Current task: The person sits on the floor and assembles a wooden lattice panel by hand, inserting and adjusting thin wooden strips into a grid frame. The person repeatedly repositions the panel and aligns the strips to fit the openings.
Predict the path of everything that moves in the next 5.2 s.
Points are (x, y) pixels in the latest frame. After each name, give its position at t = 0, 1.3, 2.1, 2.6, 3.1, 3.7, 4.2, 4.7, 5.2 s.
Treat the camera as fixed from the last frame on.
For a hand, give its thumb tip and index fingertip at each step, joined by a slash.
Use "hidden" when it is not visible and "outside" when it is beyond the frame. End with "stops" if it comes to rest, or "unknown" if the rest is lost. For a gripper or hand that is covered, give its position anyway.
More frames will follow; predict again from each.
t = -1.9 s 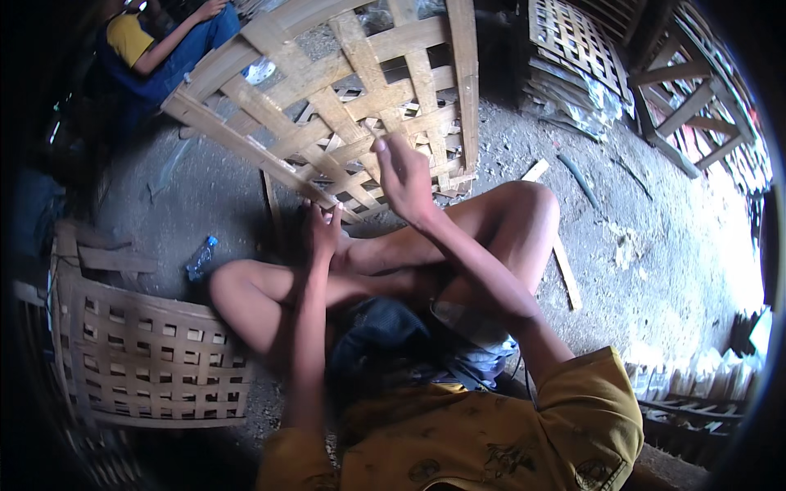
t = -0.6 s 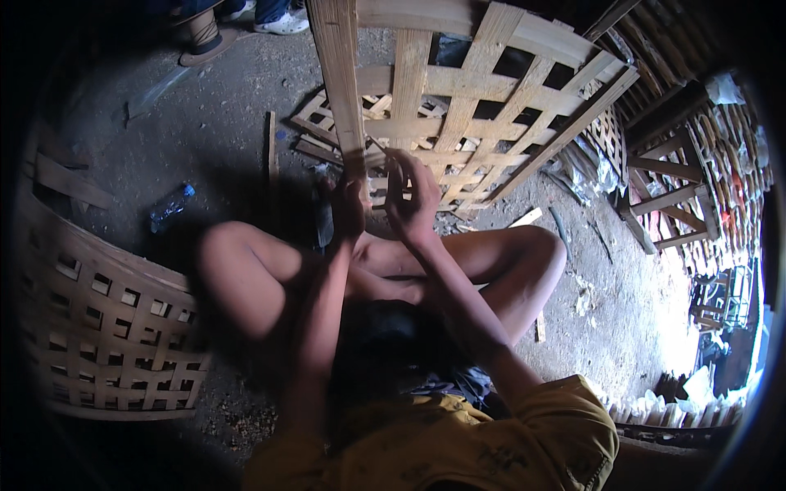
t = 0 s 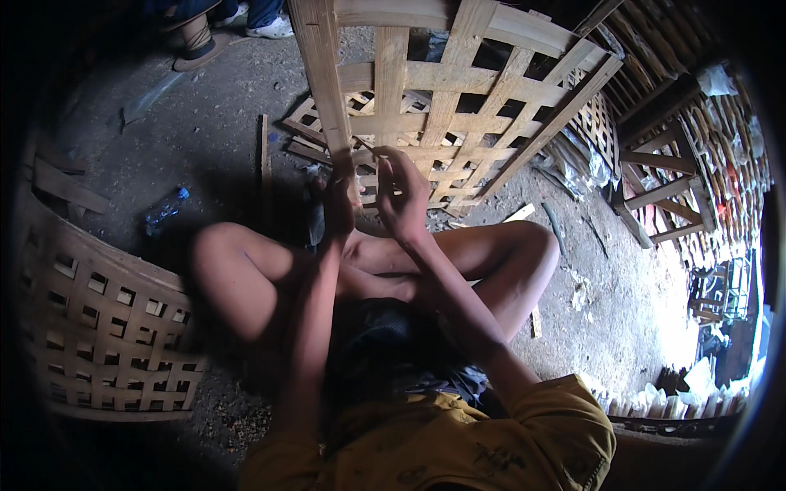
woven bamboo lattice panel: (436, 113) (428, 110) (429, 112) (425, 115) (421, 113) (412, 113) stops
thin bamboo binding strip: (365, 145) (356, 150) (359, 170) (359, 179) (365, 175) (364, 185) (363, 185) (362, 176) (362, 179)
left hand: (343, 178)/(346, 166) (338, 173)/(344, 158) (339, 176)/(353, 173) (332, 177)/(340, 174) (332, 176)/(339, 173) (323, 175)/(334, 172) (330, 174)/(341, 174) stops
right hand: (383, 164)/(378, 151) (378, 164)/(369, 150) (375, 187)/(370, 171) (378, 197)/(372, 183) (389, 194)/(380, 177) (384, 200)/(372, 187) (384, 200)/(374, 185) stops

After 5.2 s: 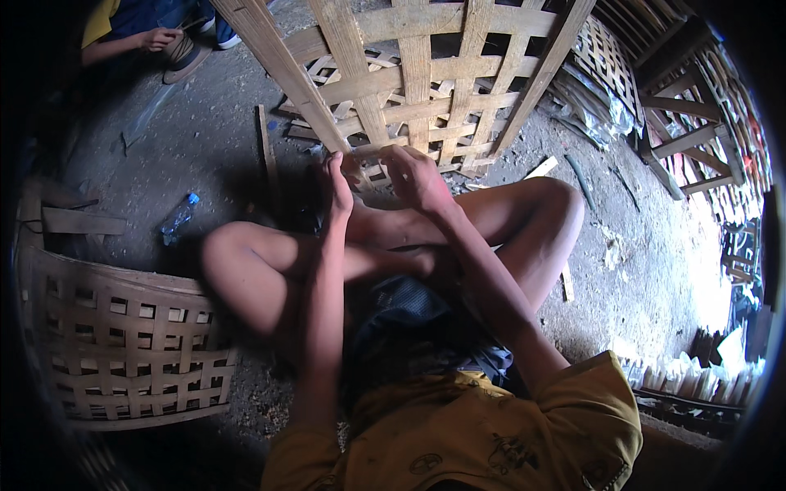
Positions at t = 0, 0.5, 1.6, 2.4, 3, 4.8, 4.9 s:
left hand: (336, 154)/(343, 151) (358, 159)/(342, 154) (363, 157)/(359, 151) (347, 143)/(342, 139) (355, 139)/(342, 136) (351, 144)/(335, 134) (350, 143)/(332, 131)

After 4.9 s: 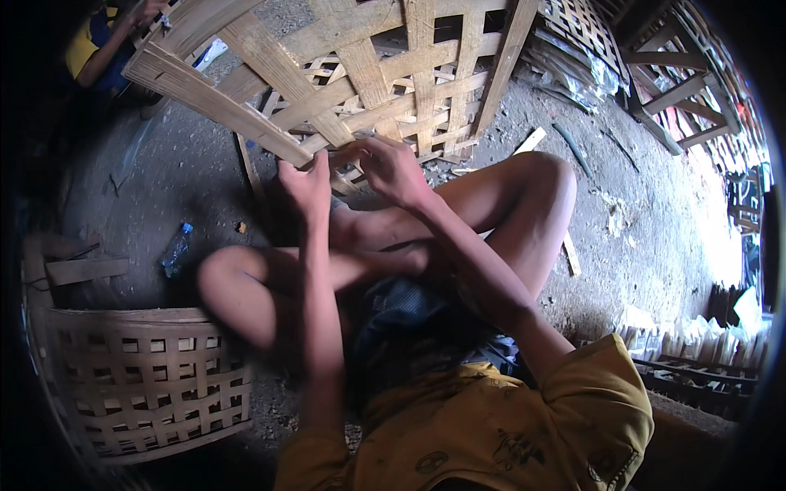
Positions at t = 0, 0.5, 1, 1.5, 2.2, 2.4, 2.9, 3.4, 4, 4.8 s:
thin bamboo binding strip: (339, 151) (336, 148) (341, 147) (331, 156) (326, 154) (327, 155) (340, 173) (346, 164) stops
left hand: (320, 147)/(300, 139) (319, 148)/(287, 134) (319, 152)/(283, 143) (310, 163)/(282, 148) (309, 158)/(289, 141) (309, 157)/(295, 139) (307, 155)/(301, 136) (332, 162)/(319, 147) (339, 159)/(313, 151) (340, 162)/(315, 149)
right hand: (366, 158)/(354, 148) (367, 152)/(355, 143) (367, 153)/(356, 143) (350, 161)/(338, 151) (347, 163)/(332, 154) (351, 163)/(335, 155) (368, 178)/(361, 173) (356, 177)/(356, 161) (357, 174)/(352, 169) (359, 171)/(353, 167)

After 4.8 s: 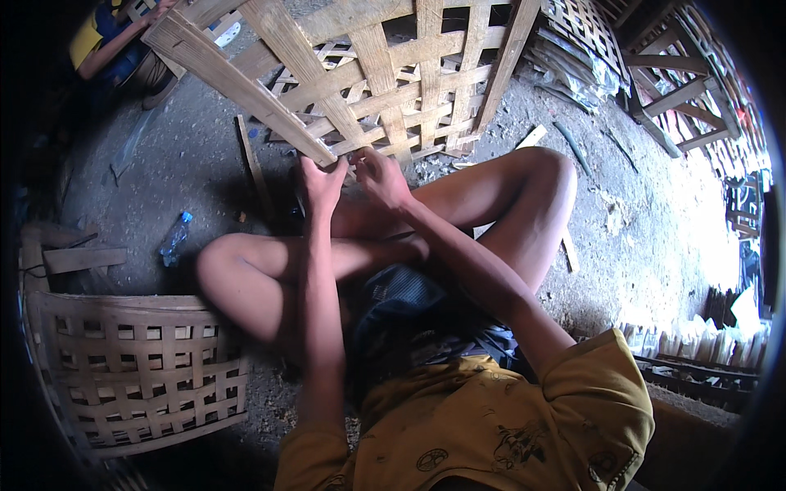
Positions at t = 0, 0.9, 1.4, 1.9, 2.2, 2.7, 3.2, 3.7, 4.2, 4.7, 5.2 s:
woven bamboo lattice panel: (375, 66) (369, 65) (382, 63) (363, 72) (369, 67) (382, 56) (370, 60) (371, 54) (359, 60) (359, 70) (359, 72)
thin bamboo binding strip: (350, 158) (348, 160) (344, 164) (348, 166) (350, 168) (355, 170) (332, 137) (330, 133) (322, 158) (366, 141) (382, 107)
left hand: (341, 157)/(316, 144) (341, 163)/(321, 153) (334, 172)/(323, 160) (336, 172)/(329, 156) (343, 172)/(336, 158) (338, 164)/(333, 159) (329, 161)/(323, 154) (344, 161)/(331, 149) (326, 163)/(318, 157) (323, 161)/(321, 145) (318, 160)/(312, 139)
right hand: (360, 167)/(354, 162) (362, 172)/(355, 158) (353, 171)/(352, 166) (350, 166)/(354, 164) (356, 160)/(358, 162) (363, 174)/(370, 168) (344, 148)/(339, 135) (329, 157)/(330, 139) (334, 170)/(335, 157) (387, 131)/(383, 127) (412, 112)/(417, 98)

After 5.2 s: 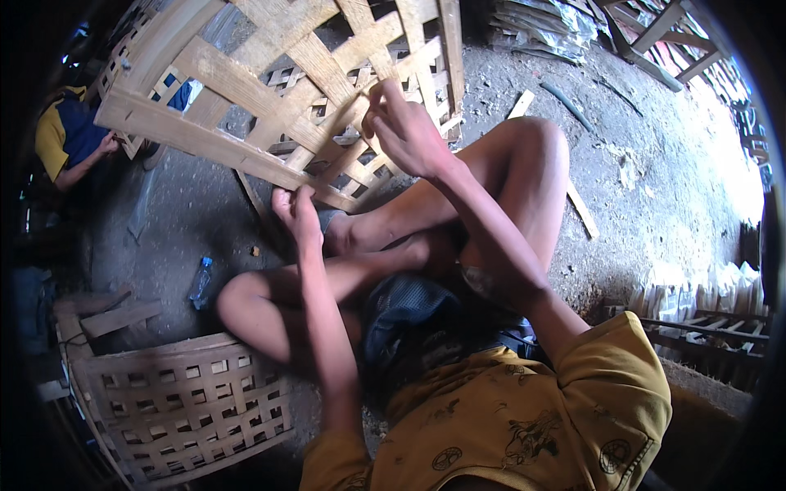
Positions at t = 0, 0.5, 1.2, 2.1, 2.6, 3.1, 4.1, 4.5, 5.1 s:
woven bamboo lattice panel: (319, 92) (337, 91) (348, 79) (349, 84) (344, 85) (350, 84) (353, 82) (352, 85) (359, 86)
thin bamboo binding strip: (341, 125) (328, 192) (324, 185) (318, 187) (315, 186) (315, 185) (322, 190) stops
left hand: (304, 187)/(294, 168) (300, 191)/(297, 177) (307, 190)/(323, 179) (303, 191)/(317, 180) (300, 193)/(318, 182) (306, 191)/(316, 182) stops
right hand: (372, 121)/(372, 105) (349, 197)/(345, 189) (342, 195)/(342, 191) (329, 193)/(323, 184) (334, 192)/(327, 183) (336, 188)/(325, 182) (340, 194)/(336, 189) (341, 191)/(340, 183) (340, 195)/(342, 195)

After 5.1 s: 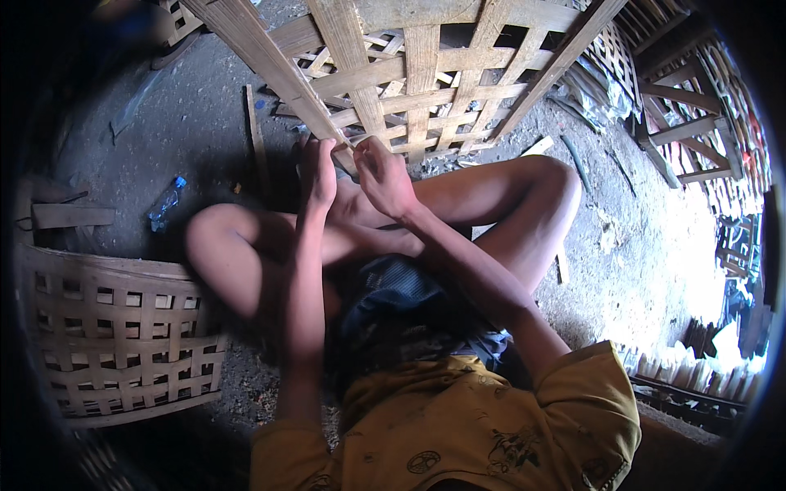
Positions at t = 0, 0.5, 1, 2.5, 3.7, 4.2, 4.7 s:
woven bamboo lattice panel: (420, 66) (416, 62) (415, 63) (413, 61) (421, 53) (396, 43) (382, 80)
thin bamboo binding strip: (349, 145) (350, 148) (356, 160) (357, 155) (390, 113) (471, 95) (439, 225)
left hand: (326, 140)/(338, 133) (325, 137)/(335, 133) (327, 136)/(335, 132) (351, 144)/(346, 133) (360, 110)/(348, 114) (294, 47)/(305, 54) (328, 122)/(332, 100)
right hand: (359, 160)/(359, 160) (361, 158)/(361, 162) (362, 160)/(364, 166) (361, 154)/(367, 165) (403, 123)/(404, 125) (470, 105)/(463, 110) (401, 186)/(416, 185)

